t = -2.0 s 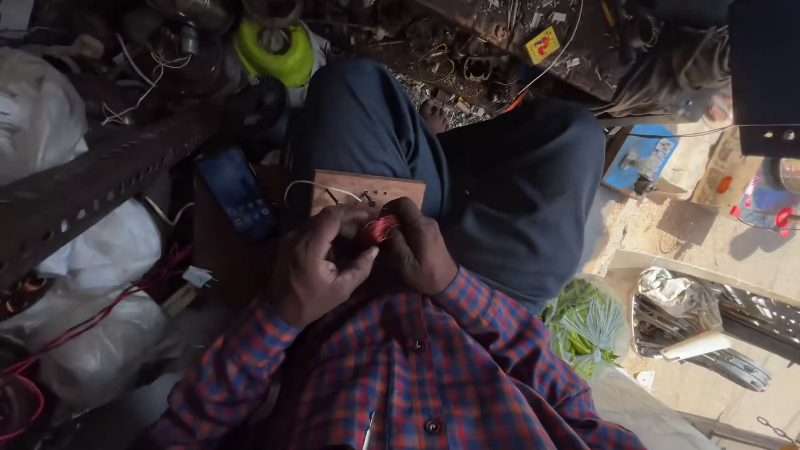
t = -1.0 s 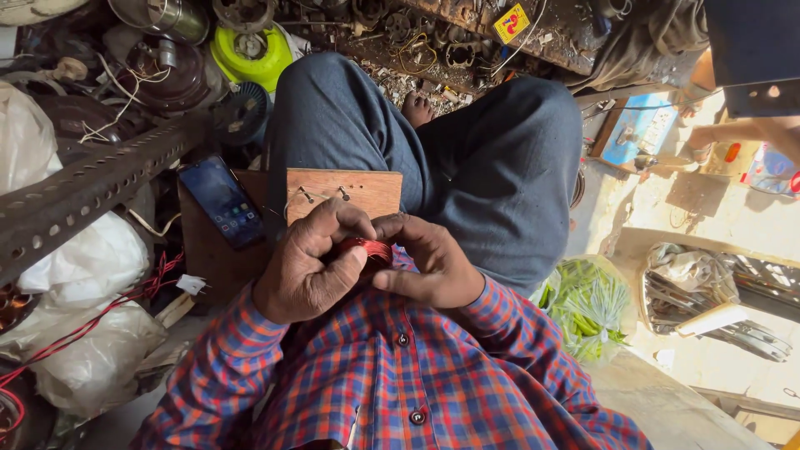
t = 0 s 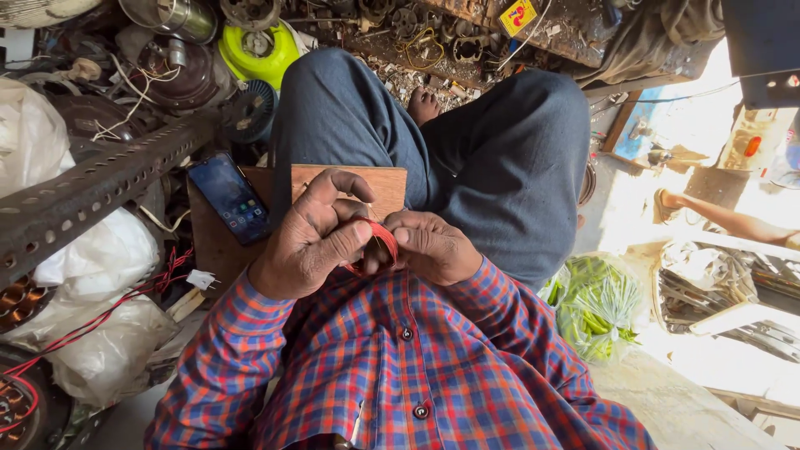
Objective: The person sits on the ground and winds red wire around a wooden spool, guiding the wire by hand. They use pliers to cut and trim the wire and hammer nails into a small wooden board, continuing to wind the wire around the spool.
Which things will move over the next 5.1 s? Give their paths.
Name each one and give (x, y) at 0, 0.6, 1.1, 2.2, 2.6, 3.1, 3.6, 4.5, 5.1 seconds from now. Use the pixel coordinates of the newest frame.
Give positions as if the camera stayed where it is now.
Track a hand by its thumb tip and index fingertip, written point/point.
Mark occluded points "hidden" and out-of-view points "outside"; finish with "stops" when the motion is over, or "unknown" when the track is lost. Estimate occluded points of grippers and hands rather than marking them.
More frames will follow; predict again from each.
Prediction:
red wire coil with white tie: (374, 246) (370, 237) (372, 249) (416, 234) (406, 240) (406, 233) (399, 244) (403, 236) (406, 220)
left hand: (363, 226)/(371, 200) (371, 241)/(380, 220) (346, 220)/(361, 184) (408, 245)/(417, 217) (399, 223)/(409, 210) (399, 220)/(404, 211) (387, 222)/(404, 225) (389, 225)/(400, 217) (403, 263)/(403, 244)
right hand: (406, 228)/(380, 241) (383, 251)/(364, 264) (409, 250)/(406, 275) (449, 225)/(413, 244) (436, 228)/(414, 201) (423, 223)/(402, 224) (427, 224)/(414, 245) (425, 215)/(423, 246) (443, 195)/(447, 232)

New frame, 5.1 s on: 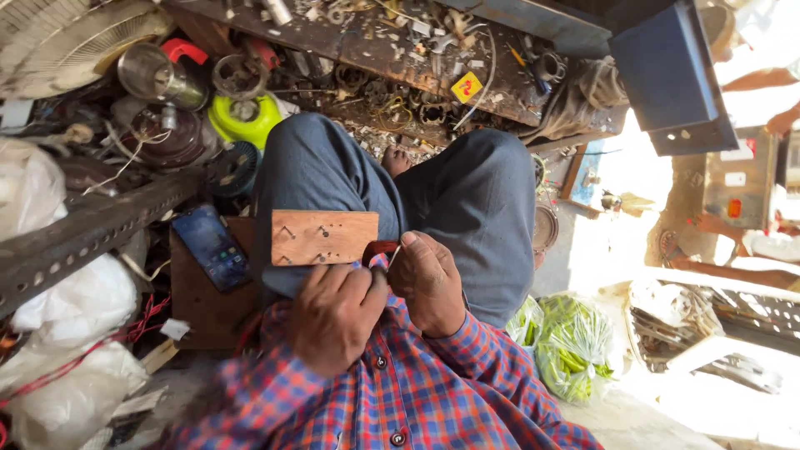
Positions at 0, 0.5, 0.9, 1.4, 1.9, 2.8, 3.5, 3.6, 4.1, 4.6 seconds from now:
red wire coil with white tie: (380, 255) (381, 271) (373, 277) (347, 288) (337, 283) (380, 281) (370, 291) (384, 296) (379, 301) (378, 306)
left hand: (379, 294)/(378, 276) (379, 272)/(379, 255) (358, 259)/(378, 253) (337, 251)/(333, 232) (302, 302)/(305, 295) unknown
right hand: (412, 233)/(418, 266) (392, 260)/(388, 283) (402, 260)/(401, 286) (366, 288)/(353, 304) (374, 273)/(363, 284) (363, 297)/(371, 304) (365, 311)/(362, 305) (377, 311)/(386, 313) (388, 301)/(400, 312) (371, 319)/(376, 317)

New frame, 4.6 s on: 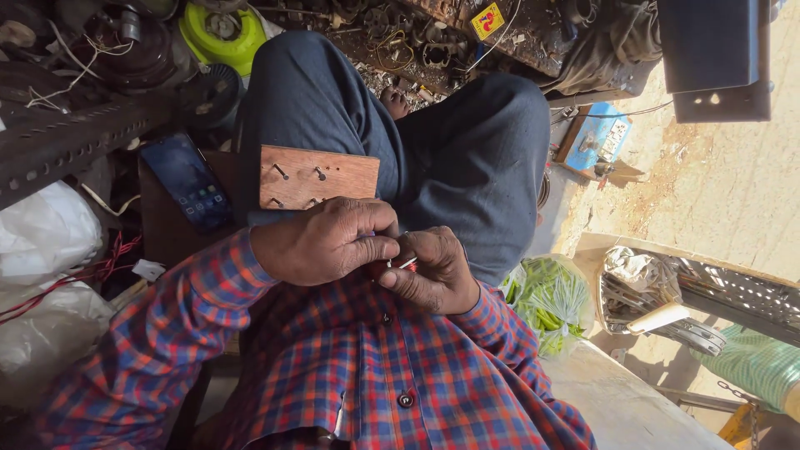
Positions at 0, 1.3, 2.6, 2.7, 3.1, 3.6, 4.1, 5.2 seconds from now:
red wire coil with white tie: (394, 265) (388, 237) (372, 256) (372, 255) (385, 236) (401, 209) (404, 225) (381, 179)
left hand: (397, 252)/(387, 254) (404, 266)/(391, 212) (378, 215)/(384, 206) (368, 209)/(380, 199) (366, 221)/(369, 218) (401, 264)/(406, 237) (390, 229)/(424, 183) (378, 172)/(385, 167)
right hand: (387, 278)/(390, 276) (407, 233)/(414, 245) (411, 221)/(406, 253) (407, 219)/(405, 253) (417, 204)/(413, 236) (413, 200)/(419, 220) (432, 217)/(420, 229) (417, 187)/(390, 185)

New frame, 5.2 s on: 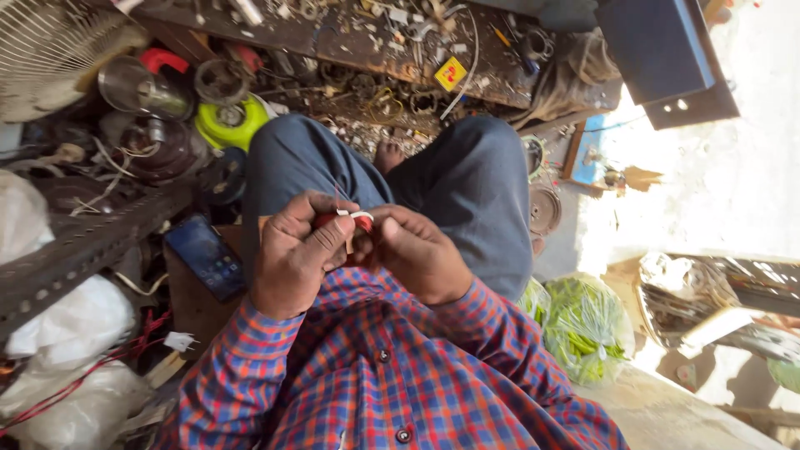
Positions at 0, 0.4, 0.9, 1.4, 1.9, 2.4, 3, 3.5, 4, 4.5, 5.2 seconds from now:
red wire coil with white tie: (351, 226) (332, 228) (321, 235) (309, 255) hidden hidden (266, 215) (299, 216) (336, 214) (345, 214) (342, 211)
small wooden board with nails: (312, 240) (312, 240) (312, 240) (312, 240) (301, 241) (299, 244) (304, 242) (295, 258) (310, 242) stops
left hand: (347, 221)/(354, 215) (310, 214)/(320, 208) (293, 241)/(307, 219) (292, 248)/(320, 231) (234, 248)/(240, 230) (238, 216)/(245, 205) (268, 218)/(264, 178) (263, 227)/(274, 184) (253, 348)/(251, 322) (257, 338)/(244, 326) (266, 350)/(240, 340)
right hand: (384, 228)/(362, 230) (358, 249)/(340, 218) (345, 226)/(336, 212) (326, 247)/(314, 231) (306, 226)/(302, 216) (335, 228)/(337, 203) (304, 222)/(310, 181) (321, 192)/(304, 189) (350, 192)/(341, 194) (357, 194)/(359, 203) (358, 189)/(358, 201)

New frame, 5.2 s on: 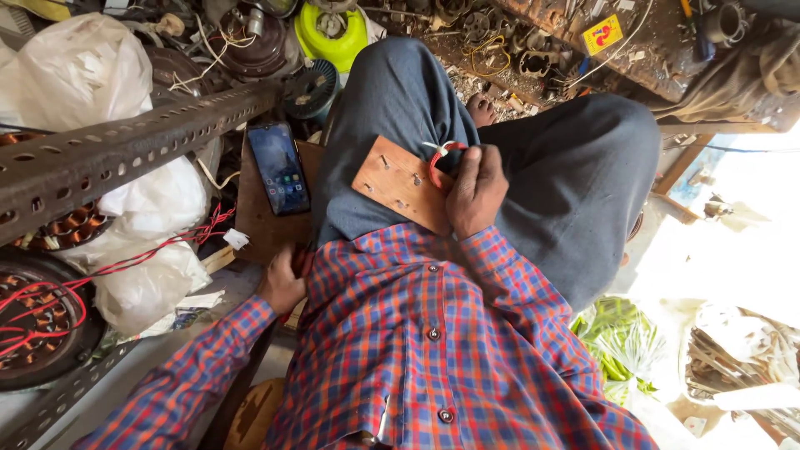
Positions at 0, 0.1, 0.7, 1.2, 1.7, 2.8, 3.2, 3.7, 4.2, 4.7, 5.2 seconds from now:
red wire coil with white tie: (449, 165) (456, 153) (467, 97) (474, 92) (461, 98) (475, 81) (469, 140) (454, 139) (451, 133) (456, 130) (461, 125)
small wooden board with nails: (405, 185) (414, 183) (450, 148) (460, 146) (450, 151) (446, 138) (433, 168) (426, 172) (424, 170) (421, 167) (414, 141)
red-handled pliers: (301, 261) (296, 264) (362, 163) (356, 157) (348, 147) (329, 148) (329, 186) (342, 156) (355, 159) (342, 148) (367, 192)
left hand: (318, 271)/(296, 253) (306, 275)/(289, 263) (328, 197)/(344, 134) (340, 178)/(346, 135) (334, 181)/(342, 116) (315, 166)/(311, 108) (318, 220)/(310, 199) (325, 174)/(327, 143) (324, 187)/(321, 183) (312, 152)/(305, 133) (359, 246)/(343, 221)
right hand: (477, 147)/(468, 159) (487, 134)/(478, 148) (494, 65)/(501, 84) (499, 62)/(508, 75) (489, 61)/(499, 70) (503, 57)/(508, 75) (492, 118)/(484, 131) (483, 118)/(478, 114) (480, 115)/(478, 126) (485, 115)/(480, 120) (496, 115)/(486, 109)

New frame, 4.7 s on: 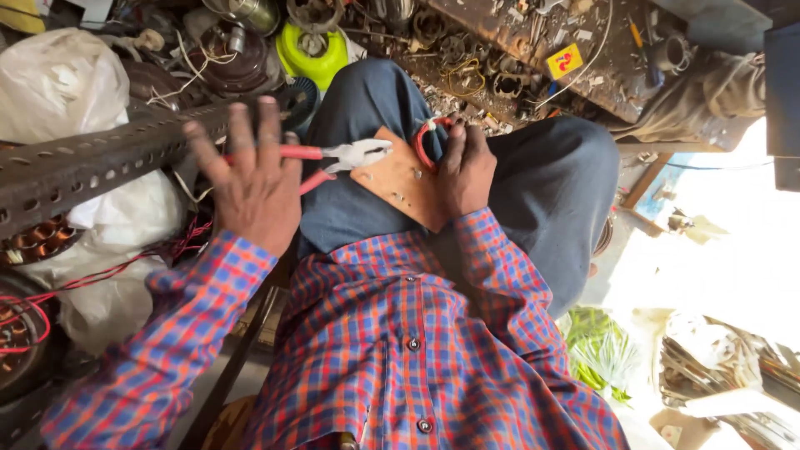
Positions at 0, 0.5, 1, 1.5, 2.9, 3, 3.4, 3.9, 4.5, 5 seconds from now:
red wire coil with white tie: (434, 141) (437, 136) (437, 134) (445, 123) (441, 124) (422, 113) (392, 85) (387, 71) (354, 93) (360, 82)
small wooden board with nails: (400, 177) (391, 153) (388, 153) (388, 152) (401, 168) (399, 171) (386, 155) (378, 147) (360, 173) (367, 166)
red-handled pliers: (322, 160) (347, 202) (338, 231) (352, 226) (346, 182) (328, 192) (304, 205) (316, 228) (311, 229) (293, 263)
left hand: (293, 165)/(285, 147) (340, 254)/(324, 230) (332, 243)/(310, 237) (338, 255)/(315, 250) (338, 226)/(313, 212) (300, 228)/(277, 221) (276, 245)/(268, 237) (296, 266)/(271, 258) (271, 263)/(259, 256) (287, 266)/(273, 254)
right hand: (460, 127)/(456, 132) (470, 126)/(461, 121) (468, 125)/(459, 122) (472, 121)/(462, 117) (462, 114)/(455, 121) (445, 94)/(450, 100) (399, 63)/(418, 62) (399, 60)/(415, 51) (367, 75)/(380, 46) (361, 61)/(378, 54)

